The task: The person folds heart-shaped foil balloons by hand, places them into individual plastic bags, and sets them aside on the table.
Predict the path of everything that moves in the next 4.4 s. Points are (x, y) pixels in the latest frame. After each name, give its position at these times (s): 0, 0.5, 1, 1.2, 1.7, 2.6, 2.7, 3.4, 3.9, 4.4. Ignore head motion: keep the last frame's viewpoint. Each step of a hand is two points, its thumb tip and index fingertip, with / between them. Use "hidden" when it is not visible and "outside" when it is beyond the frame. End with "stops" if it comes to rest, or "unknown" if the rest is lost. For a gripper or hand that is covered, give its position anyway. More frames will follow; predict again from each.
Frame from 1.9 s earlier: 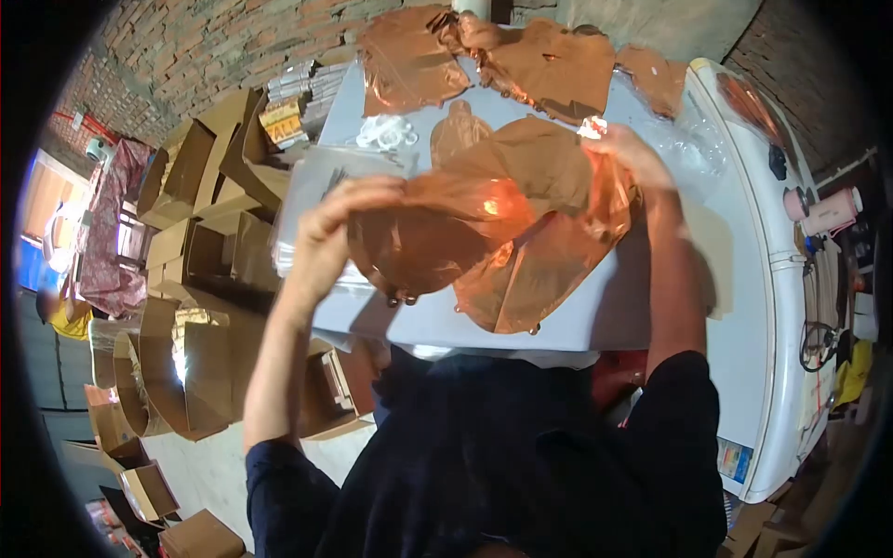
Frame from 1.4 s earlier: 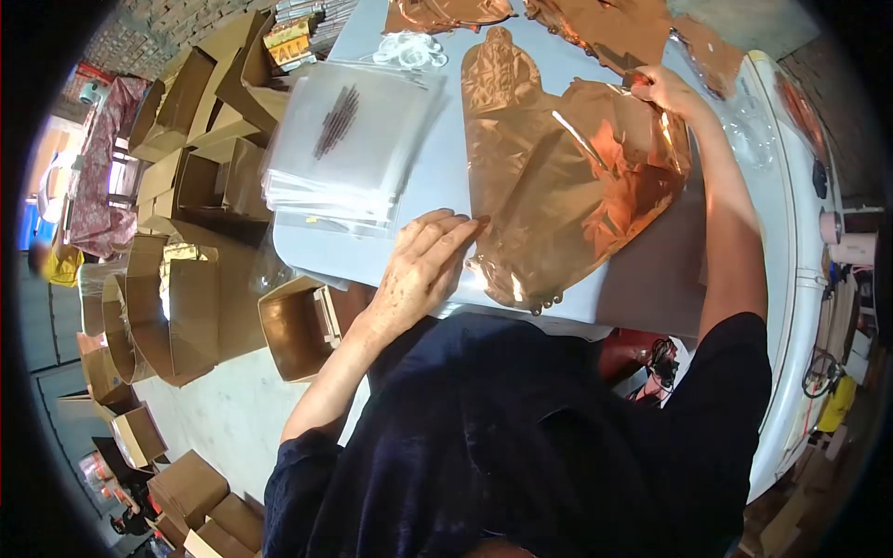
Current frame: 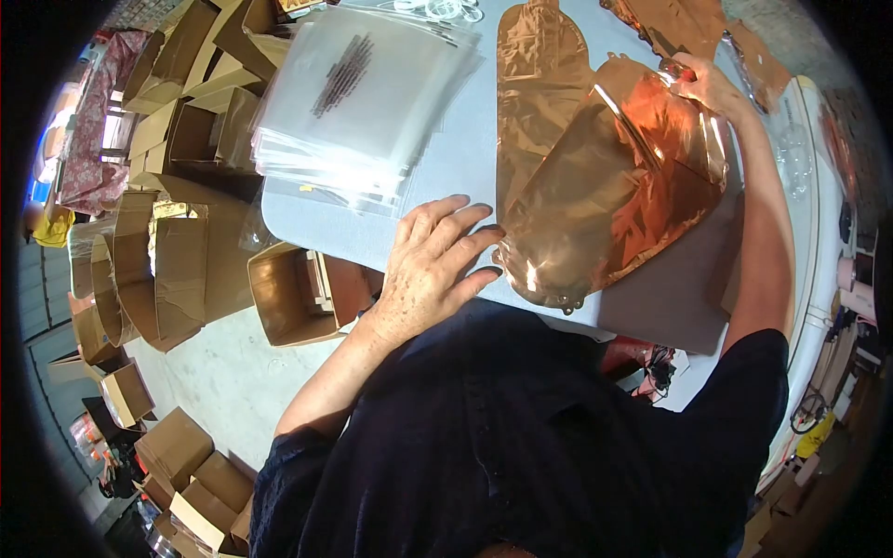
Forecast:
left hand: (488, 275)/(495, 235) (495, 279)/(509, 243) (499, 272)/(497, 228) (498, 272)/(498, 228) (498, 273)/(502, 235) (502, 282)/(509, 251) (496, 277)/(506, 247) (476, 272)/(498, 250) stops
right hand: (676, 86)/(667, 63) (674, 84)/(669, 67) (633, 136)/(635, 90) (568, 273)/(561, 231) (588, 289)/(587, 252) (549, 326)/(558, 282) (544, 319)/(555, 281) (544, 305)/(550, 285) (539, 307)/(548, 280) (555, 303)/(585, 257)

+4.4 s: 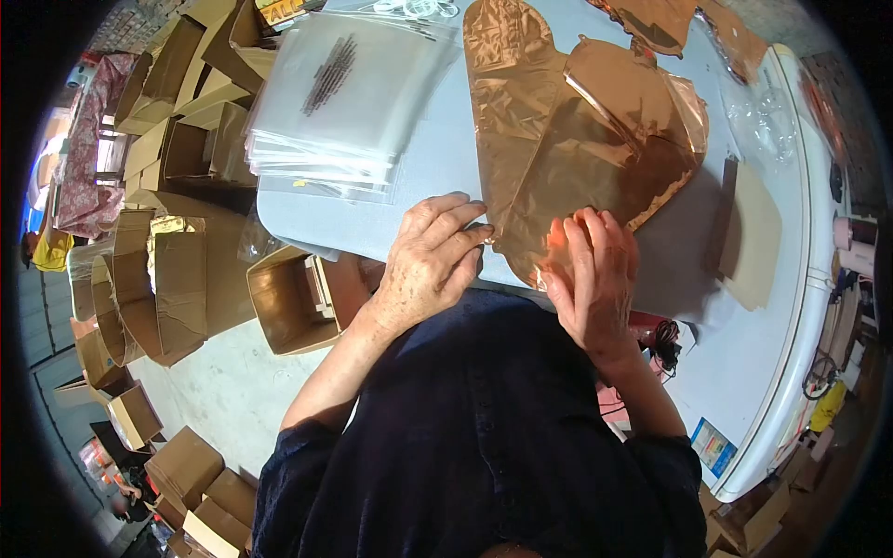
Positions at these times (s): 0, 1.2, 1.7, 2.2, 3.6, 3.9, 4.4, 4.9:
large copper foil balloon: (593, 159) (596, 158) (594, 158) (613, 152) (625, 140) (623, 136) (605, 138) (616, 145)
left hand: (470, 254)/(487, 231) (472, 248)/(490, 226) (469, 247)/(487, 224) (477, 249)/(494, 228) (600, 204)/(612, 153) stops
right hand: (549, 275)/(573, 223) (612, 251)/(612, 229) (610, 251)/(614, 228) (616, 247)/(627, 231) (545, 299)/(549, 250) (594, 241)/(603, 208) (655, 98)/(667, 72) (571, 88)/(563, 52)

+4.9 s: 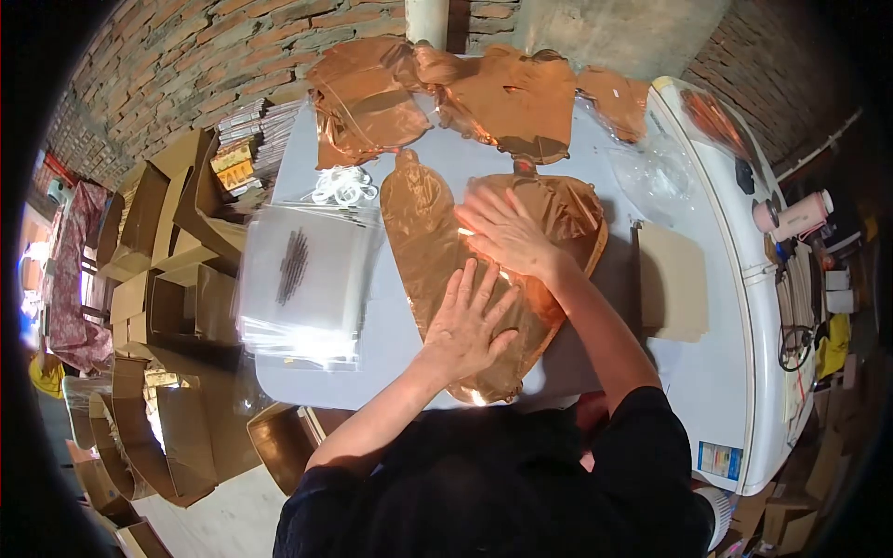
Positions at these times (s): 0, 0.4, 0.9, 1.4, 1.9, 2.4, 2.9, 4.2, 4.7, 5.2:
right hand: (475, 239)/(463, 209) (495, 205)/(474, 192) (485, 212)/(469, 206) (492, 217)/(477, 205) (487, 219)/(474, 207) (494, 217)/(474, 205) (513, 230)/(505, 214) (517, 261)/(511, 238) (520, 335)/(520, 308) (508, 339)/(510, 309)

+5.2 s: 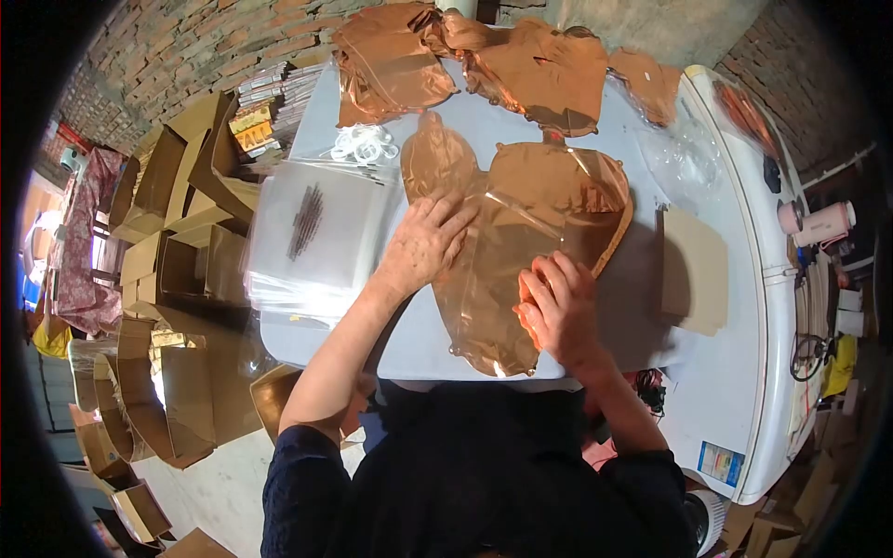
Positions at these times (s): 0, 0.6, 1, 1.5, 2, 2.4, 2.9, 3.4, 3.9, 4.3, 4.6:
clear bag of copper foil balloons: (646, 84) (646, 84) (648, 75) (650, 71) (652, 55) (437, 196) (356, 236) (284, 309) (307, 274) (311, 263) (296, 281)
clear bag of copper foil balloons with white label: (746, 116) (746, 116) (746, 116) (746, 116) (746, 116) (746, 116) (746, 116) (748, 123) (745, 117) (767, 88) (690, 45)
left hand: (463, 234)/(474, 208) (467, 230)/(475, 204) (467, 230)/(465, 199) (472, 229)/(467, 198) (479, 229)/(457, 159) (374, 208)/(370, 172) (293, 255)/(304, 230) (230, 303)/(231, 279) (265, 285)/(242, 265) (251, 271)/(235, 252) (237, 291)/(223, 269)
right hand: (524, 310)/(529, 278) (576, 224)/(582, 198) (638, 103)/(640, 104) (680, 62)/(686, 61) (701, 6)/outside (757, 167)/(627, 48) (627, 204)/(632, 153) (744, 141)/(767, 115) (751, 118)/(757, 113) (785, 95)/(790, 94) (692, 50)/(691, 48)

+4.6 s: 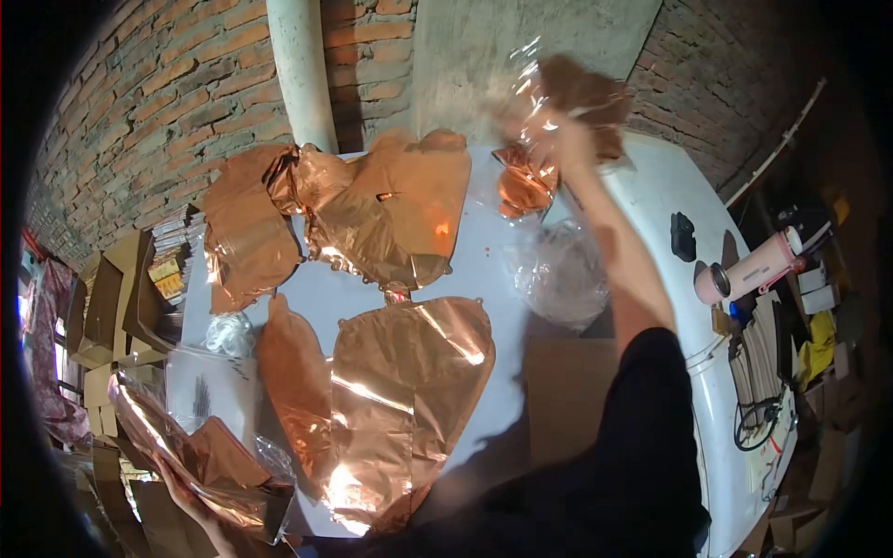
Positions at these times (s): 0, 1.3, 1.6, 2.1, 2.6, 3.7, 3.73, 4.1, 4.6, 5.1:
clear bag of copper foil balloons: (205, 460) (190, 468) (192, 466) (225, 406) (494, 152) (513, 173) stops
clear bag of copper foil balloons with white label: (565, 109) (531, 155) (532, 155) (555, 125) (642, 132) (314, 469) (310, 473) (277, 517) (263, 547) (252, 551)
left hand: (165, 468)/(153, 448) (149, 473)/(141, 452) (149, 472)/(143, 453) (156, 411)/(163, 391) (425, 99)/(421, 114) (218, 486)/(246, 474) (214, 489)/(246, 479) (210, 531)/(211, 504) (188, 538)/(204, 535) (175, 526)/(194, 523)
right hand: (553, 127)/(553, 123) (518, 189)/(514, 171) (521, 181)/(517, 170) (580, 120)/(576, 118) (697, 166)/(689, 142) (346, 486)/(339, 457) (335, 491)/(328, 467) (278, 534)/(269, 516) (251, 533)/(245, 518) (249, 524)/(250, 513)

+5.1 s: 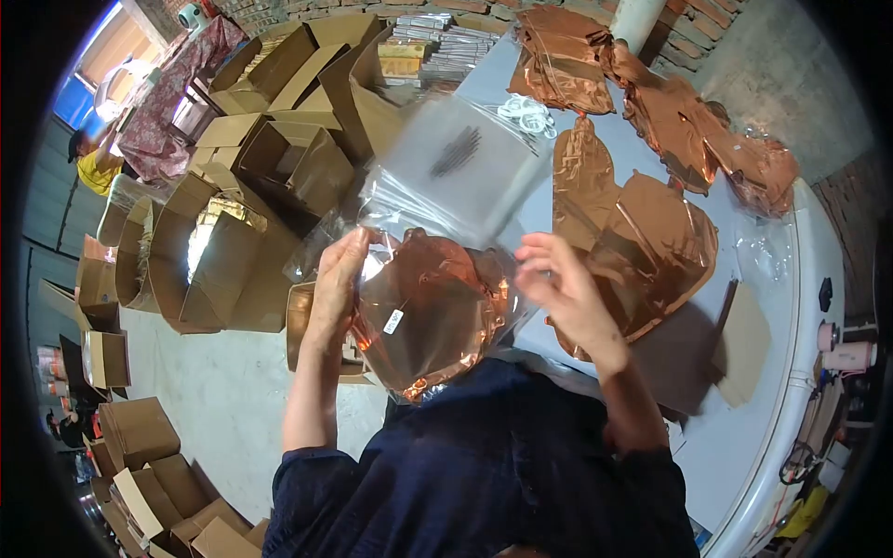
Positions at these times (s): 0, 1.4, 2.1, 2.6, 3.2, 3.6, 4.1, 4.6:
clear bag of copper foil balloons with white label: (433, 314) (404, 319) (406, 364) (410, 361) (394, 341) (406, 341) (419, 334) (417, 341)
left hand: (359, 232)/(387, 244) (290, 280)/(378, 275) (412, 291)/(399, 288) (377, 252)/(382, 265) (340, 304)/(347, 300) (358, 297)/(372, 287) (342, 295)/(350, 292) (342, 288)/(343, 301)
right hand: (529, 263)/(526, 255) (467, 315)/(463, 301) (462, 395)/(454, 380) (476, 402)/(469, 396) (490, 355)/(478, 344) (474, 364)/(461, 351) (455, 382)/(443, 374) (479, 406)/(478, 381)

